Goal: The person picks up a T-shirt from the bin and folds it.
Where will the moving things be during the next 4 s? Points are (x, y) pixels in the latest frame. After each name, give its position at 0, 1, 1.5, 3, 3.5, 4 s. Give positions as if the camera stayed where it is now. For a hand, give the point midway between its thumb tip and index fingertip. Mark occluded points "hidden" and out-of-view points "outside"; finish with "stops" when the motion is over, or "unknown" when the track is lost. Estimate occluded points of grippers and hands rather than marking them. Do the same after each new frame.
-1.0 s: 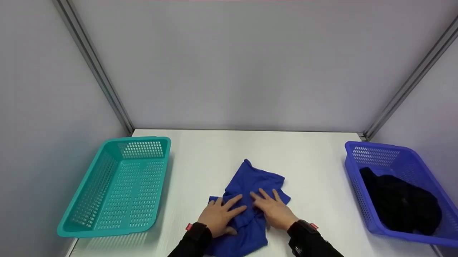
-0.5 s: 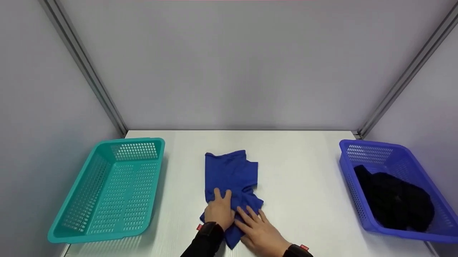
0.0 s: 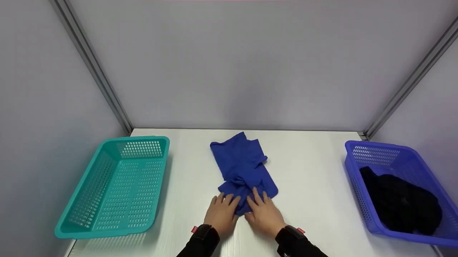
blue T-shirt: (244, 171) (241, 175) (241, 181) (240, 192) stops
left hand: (236, 206) (226, 219) (225, 202) (211, 182) (220, 222) (217, 230)
right hand: (247, 206) (252, 208) (263, 200) (260, 176) (256, 214) (263, 226)

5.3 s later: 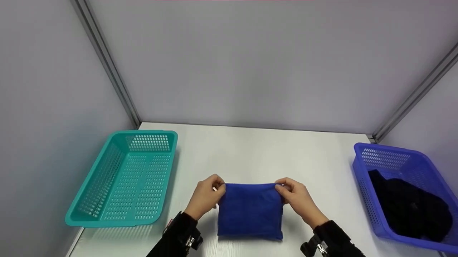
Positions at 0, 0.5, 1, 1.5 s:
left hand: (224, 188) (225, 187) (233, 215) unknown
right hand: (273, 187) (270, 188) (253, 217) unknown

